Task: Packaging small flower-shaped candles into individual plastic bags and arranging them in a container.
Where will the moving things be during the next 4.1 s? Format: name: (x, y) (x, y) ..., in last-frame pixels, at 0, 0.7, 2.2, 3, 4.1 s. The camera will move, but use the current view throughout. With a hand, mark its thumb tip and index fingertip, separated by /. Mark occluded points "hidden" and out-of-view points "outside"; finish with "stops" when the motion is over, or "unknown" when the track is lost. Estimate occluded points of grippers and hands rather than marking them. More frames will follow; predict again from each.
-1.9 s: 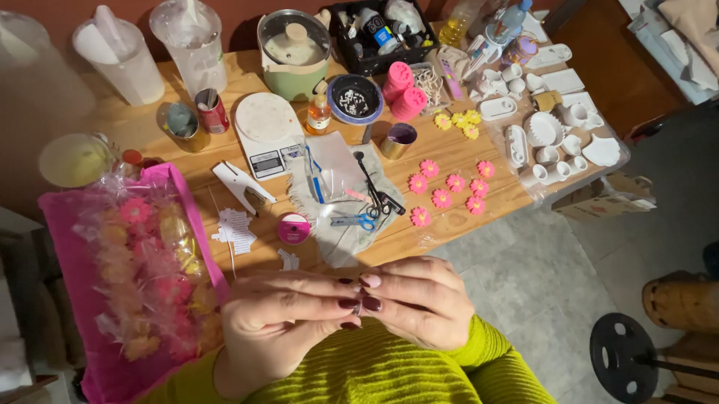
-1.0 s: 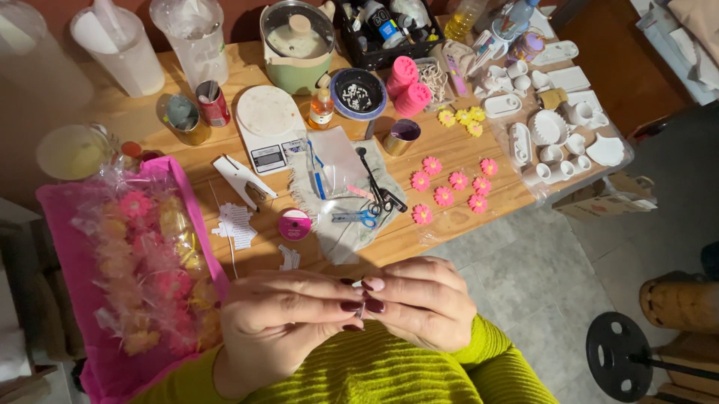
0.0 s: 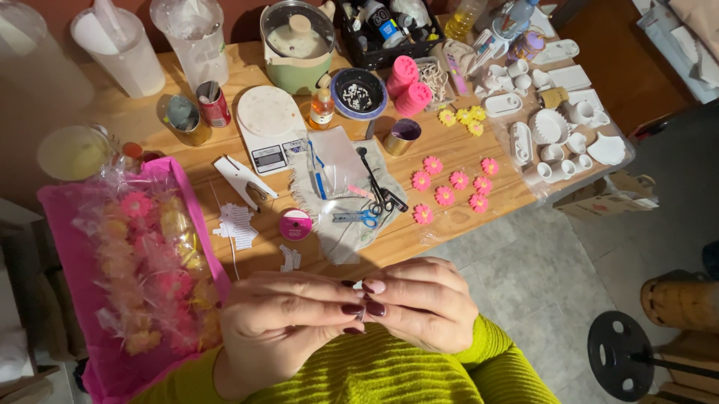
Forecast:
small white label sticker: (362, 307) (361, 308) (368, 324) stops
left hand: (357, 325)/(349, 311) (355, 326)/(347, 314) (357, 344)/(351, 331) stops
right hand: (360, 312)/(376, 304) (359, 313)/(376, 305) (365, 333)/(380, 323) (382, 332)/(380, 308) (380, 329)/(381, 323)

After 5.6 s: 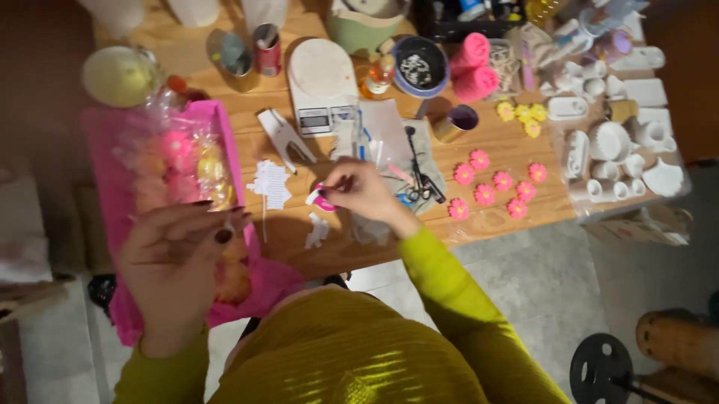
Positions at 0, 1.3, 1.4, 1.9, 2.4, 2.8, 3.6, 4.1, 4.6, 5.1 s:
small white label sticker: (315, 195) (424, 215) (428, 222) (396, 252) (397, 251) (400, 254) (399, 255) (392, 243) (383, 230) hidden
small clear plastic bag: (384, 231) (384, 231) (384, 231) (384, 231) (384, 231) (384, 231) (384, 231) (394, 236) (383, 216) (383, 218)
left hand: (219, 232)/(204, 212) (377, 281)/(371, 250) (375, 284)/(372, 252) (396, 287)/(397, 258) (398, 293)/(391, 258) (398, 291)/(396, 252) (391, 285)/(393, 254) (392, 274)/(396, 266) (376, 239)/(379, 234) (385, 251)/(388, 231)
right hand: (327, 195)/(329, 191) (444, 214)/(441, 212) (435, 224)/(434, 222) (406, 247)/(404, 245) (401, 247)/(402, 244) (403, 248)/(402, 244) (394, 246)/(408, 239) (420, 278)/(413, 287) (441, 228)/(427, 215) (436, 230)/(426, 226)

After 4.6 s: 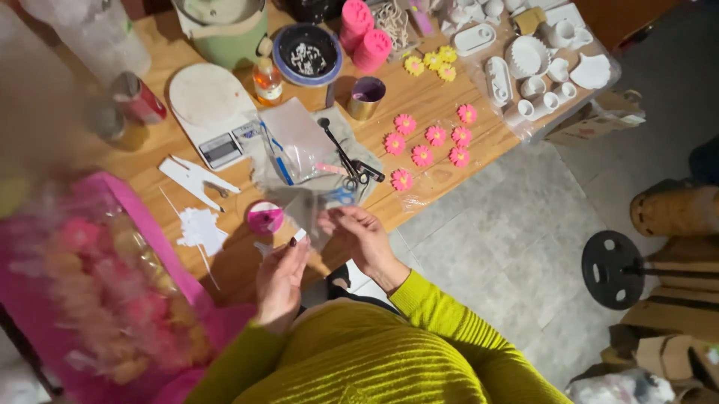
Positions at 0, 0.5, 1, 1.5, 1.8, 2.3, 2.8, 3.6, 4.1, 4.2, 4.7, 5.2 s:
small white label sticker: (300, 236) hidden hidden hidden (271, 287) hidden hidden hidden hidden hidden hidden hidden
small clear plastic bag: (308, 217) (301, 220) (325, 235) (316, 236) (300, 256) (305, 247) (306, 255) (295, 249) (308, 225) (306, 225) (304, 216) (304, 217)
small blue-handled scissors: (340, 196) (340, 196) (340, 196) (340, 196) (340, 196) (340, 196) (340, 196) (340, 196) (324, 198) (325, 201) (322, 203) (333, 201)
left hand: (294, 248)/(298, 241) (294, 263)/(294, 240) (292, 236)/(292, 227) (296, 266)/(302, 238) (288, 265)/(301, 258) (289, 266)/(286, 238) (286, 301)/(297, 276) (270, 267)/(282, 259) (285, 252)/(299, 236) (290, 250)/(302, 235) (293, 237)/(304, 227) (293, 238)/(298, 229)
right hand: (345, 218)/(333, 207) (333, 225)/(324, 223) (323, 275)/(352, 233) (327, 270)/(330, 256) (319, 293)/(308, 270) (319, 268)/(322, 262) (318, 289)/(318, 275) (344, 210)/(341, 200) (339, 205)/(337, 190) (337, 203)/(336, 196) (334, 208)/(346, 199) (344, 198)/(342, 200)

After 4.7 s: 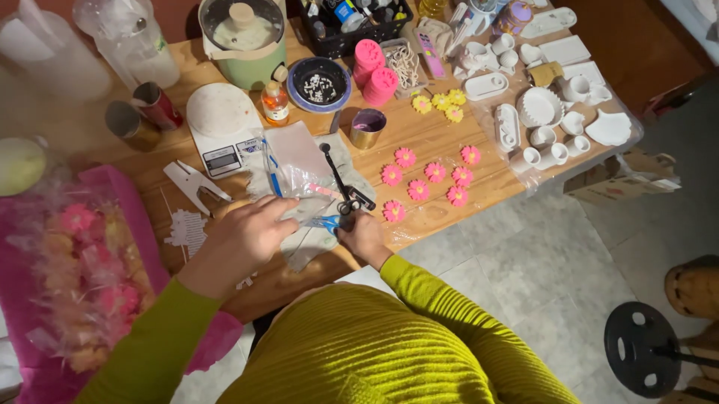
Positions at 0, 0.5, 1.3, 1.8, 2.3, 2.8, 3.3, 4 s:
small clear plastic bag: (303, 230) (303, 235) (304, 233) (298, 228) (292, 217) (299, 211) (298, 211) (275, 204)
small blue-handled scissors: (327, 223) (338, 224) (295, 213) (296, 207) (278, 192) (285, 178) (286, 185) (313, 202)
left hand: (278, 236)/(290, 227) (280, 238)/(285, 231) (282, 234)/(284, 233) (278, 225)/(278, 223) (269, 216)/(271, 211) (262, 189)/(281, 182) (265, 203)/(275, 188) (267, 208)/(264, 170)
right hand: (337, 230)/(350, 222) (349, 222)/(348, 224) (313, 208)/(300, 200) (318, 206)/(312, 201) (293, 189)/(279, 177) (300, 163)/(292, 157) (297, 168)/(290, 165) (321, 189)/(313, 182)

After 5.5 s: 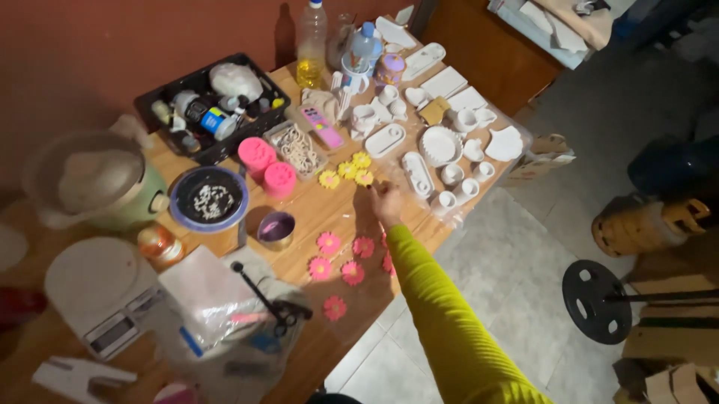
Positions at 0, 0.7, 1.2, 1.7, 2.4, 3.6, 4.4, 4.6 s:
small clear plastic bag: hidden hidden (239, 392) outside outside (259, 387) (260, 381) (259, 380)
yellow flower candle: (364, 177) (370, 178) (277, 359) outside outside (257, 403) stops
right hand: (368, 186)/(378, 183) (370, 184)/(382, 175) (303, 358)/(302, 327) outside outside (270, 381)/(265, 381) (289, 345)/(288, 339) (270, 380)/(272, 361)

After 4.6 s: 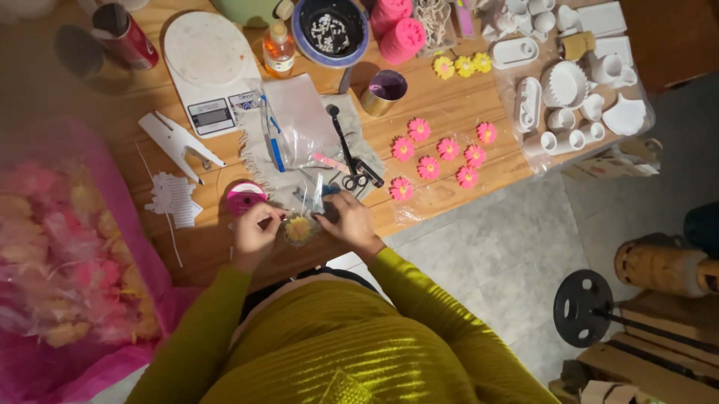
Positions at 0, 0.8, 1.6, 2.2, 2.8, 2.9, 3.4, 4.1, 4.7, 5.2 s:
yellow flower candle: (298, 229) (305, 229) (312, 228) (311, 229) (296, 227) stops
gray-blue clothespin: (313, 202) (354, 211) (324, 216) (314, 219) (302, 207) stops
black wick trimmer: (345, 148) (345, 148) (345, 148) (345, 148) (334, 161) (328, 158) (328, 153) (359, 145) (231, 190) (253, 203)
thin gold tie string: hidden hidden hidden hidden hidden hidden (190, 195) (211, 208) (235, 243) (265, 235)
left hand: (279, 216)/(276, 217) (291, 216)/(299, 211) (301, 219)/(314, 204) (298, 227)/(317, 200) (178, 296)/(180, 278) (171, 302)/(171, 285) (192, 212)/(186, 210) (211, 213)/(210, 215) (232, 249)/(238, 252) (261, 210)/(265, 203)
right hand: (320, 214)/(327, 201) (376, 221)/(372, 218) (344, 218)/(342, 218) (343, 212)/(339, 211) (346, 192)/(346, 187) (344, 189)/(348, 185) (336, 187)/(348, 184) (368, 178)/(373, 179) (254, 226)/(242, 225) (284, 231)/(275, 228)

